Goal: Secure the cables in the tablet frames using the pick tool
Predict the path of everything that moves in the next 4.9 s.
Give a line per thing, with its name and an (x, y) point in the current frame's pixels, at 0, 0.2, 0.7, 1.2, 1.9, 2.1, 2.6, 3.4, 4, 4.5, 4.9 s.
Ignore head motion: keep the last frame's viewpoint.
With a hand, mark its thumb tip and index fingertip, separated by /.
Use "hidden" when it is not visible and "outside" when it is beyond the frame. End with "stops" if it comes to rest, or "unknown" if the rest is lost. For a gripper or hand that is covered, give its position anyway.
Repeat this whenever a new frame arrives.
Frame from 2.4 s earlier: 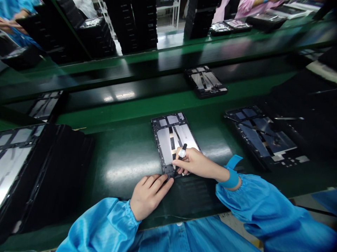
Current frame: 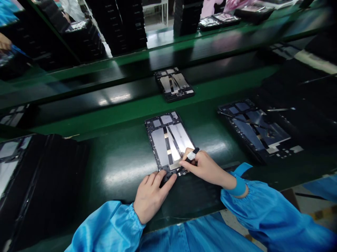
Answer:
open tablet frame: (170, 143) (168, 146) (115, 126) (79, 98) stops
open tablet frame: (174, 84) (174, 84) (174, 84) (174, 84) (167, 147) (164, 151) (166, 147) stops
black pick tool with white label: (191, 157) (201, 151) (170, 129) (183, 95) (205, 159) (208, 164) (177, 174) (176, 177) (177, 177) (195, 178) (190, 179)
left hand: (166, 184)/(174, 175) (163, 184)/(172, 176) (142, 147)/(146, 139) (148, 107)/(147, 100) (158, 180)/(152, 159) (161, 180)/(158, 164) (163, 177)/(165, 172) (155, 185)/(162, 177) stops
right hand: (180, 161)/(184, 167) (188, 151)/(192, 157) (161, 127)/(158, 127) (181, 95)/(182, 88) (196, 164)/(193, 146) (192, 166)/(188, 153) (169, 172)/(162, 170) (171, 174)/(161, 170) (172, 172)/(160, 169) (183, 176)/(175, 172) (178, 176)/(176, 178)

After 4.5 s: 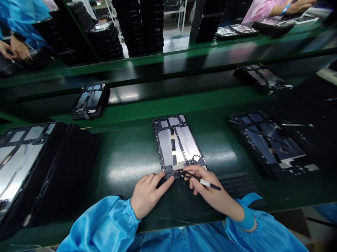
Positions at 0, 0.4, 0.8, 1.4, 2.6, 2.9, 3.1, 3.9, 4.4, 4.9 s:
black pick tool with white label: (203, 182) (198, 182) (207, 179) (207, 185) (188, 156) (180, 154) (180, 155) (180, 156) (189, 153) (195, 158)
left hand: (162, 184)/(172, 177) (162, 184)/(172, 177) (161, 184)/(171, 178) (168, 203)/(176, 197) (167, 194)/(174, 189) (165, 187)/(169, 183) (165, 187)/(169, 183) (165, 186)/(169, 182) (163, 187)/(172, 179) (162, 186)/(171, 179)
right hand: (191, 178)/(183, 174) (186, 178)/(184, 180) (193, 176)/(189, 176) (187, 186)/(186, 185) (175, 167)/(183, 165) (169, 165)/(175, 164) (169, 166)/(175, 165) (169, 166)/(175, 165) (176, 162)/(182, 162) (183, 163)/(187, 166)

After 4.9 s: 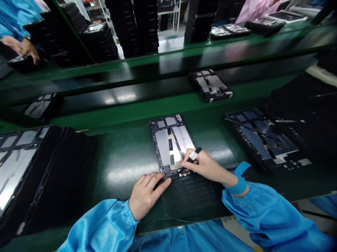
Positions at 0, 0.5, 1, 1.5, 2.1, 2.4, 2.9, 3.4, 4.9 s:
open tablet frame: (173, 146) (173, 145) (173, 146) (149, 110) (110, 97) stops
open tablet frame: (211, 85) (211, 85) (211, 85) (211, 85) (190, 80) (186, 105) (175, 147) (174, 150) (173, 145)
black pick tool with white label: (192, 157) (191, 157) (196, 152) (215, 113) (209, 99) (207, 119) (213, 178) (183, 176) (179, 178)
left hand: (160, 186)/(169, 179) (160, 185)/(170, 177) (162, 183)/(171, 177) (157, 130)/(158, 123) (178, 105)/(177, 96) (168, 128)/(167, 118) (159, 176)/(159, 164) (166, 174)/(167, 175) (158, 181)/(166, 176)
right hand: (180, 163)/(184, 165) (180, 162)/(183, 165) (182, 156)/(188, 157) (204, 109)/(202, 110) (206, 96)/(207, 92) (197, 121)/(200, 111) (202, 177)/(201, 160) (172, 171)/(167, 170) (180, 175)/(165, 166)

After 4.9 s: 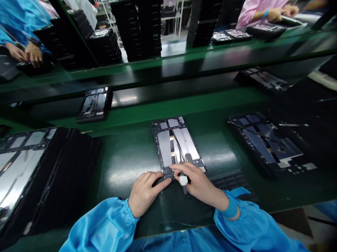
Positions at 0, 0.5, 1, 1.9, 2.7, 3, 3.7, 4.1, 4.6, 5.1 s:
black pick tool with white label: (183, 180) (190, 183) (196, 178) (194, 184) (192, 197) (195, 193) (179, 156) stops
sheet of black tape strips: (219, 188) (219, 188) (219, 188) (219, 188) (217, 194) (215, 196) (196, 193) stops
left hand: (161, 183)/(170, 179) (160, 184)/(171, 178) (162, 184)/(171, 178) (161, 185)/(169, 180) (170, 217)/(182, 218) (171, 217)/(182, 219) (164, 187)/(168, 183) (163, 186)/(167, 182) (163, 186)/(168, 182) (160, 188)/(170, 180)
right hand: (183, 177)/(168, 168) (182, 175)/(173, 170) (182, 177)/(181, 177) (181, 181)/(176, 182) (182, 203)/(186, 205) (183, 198)/(189, 200) (169, 165)/(175, 165) stops

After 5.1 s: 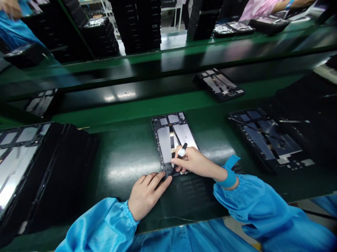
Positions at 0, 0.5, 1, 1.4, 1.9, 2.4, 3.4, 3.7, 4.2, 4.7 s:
open tablet frame: (175, 143) (175, 143) (176, 143) (177, 143) (179, 140) (127, 80) (113, 91) stops
open tablet frame: (219, 84) (219, 84) (219, 84) (219, 84) (219, 84) (219, 84) (204, 149) (225, 162) (220, 152) (211, 149)
black pick tool with white label: (181, 154) (194, 156) (194, 156) (195, 156) (219, 127) (220, 106) (220, 166) (205, 178) (191, 173) (190, 174)
left hand: (160, 185)/(170, 177) (162, 183)/(171, 177) (161, 182)/(172, 174) (166, 180)/(177, 172) (184, 169)/(186, 158) (145, 108)/(148, 98) (168, 179)/(166, 160) (174, 174)/(175, 169) (178, 175)/(178, 173) (176, 176)/(176, 177)
right hand: (172, 160)/(177, 162) (182, 160)/(186, 162) (182, 159)/(187, 163) (182, 159)/(188, 163) (207, 122)/(201, 123) (219, 100)/(217, 97) (209, 169)/(207, 158) (196, 172)/(189, 168) (182, 172)/(177, 169) (182, 174)/(176, 168)

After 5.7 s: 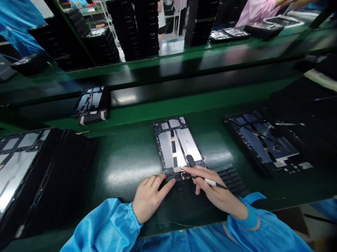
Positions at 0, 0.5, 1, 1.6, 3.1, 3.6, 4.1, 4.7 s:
black pick tool with white label: (209, 182) (200, 183) (209, 179) (197, 185) (192, 185) (183, 157) stops
sheet of black tape strips: (216, 187) (216, 187) (216, 187) (216, 187) (198, 214) (191, 208) stops
left hand: (164, 186)/(173, 179) (164, 186)/(173, 180) (163, 187)/(173, 180) (164, 190)/(173, 184) (171, 217)/(177, 207) (165, 188)/(170, 184) (166, 188)/(170, 183) (164, 189)/(173, 182)
right hand: (194, 177)/(182, 169) (186, 180)/(182, 181) (193, 176)/(190, 176) (185, 185)/(182, 183) (181, 186)/(184, 191) (172, 166)/(178, 165) stops

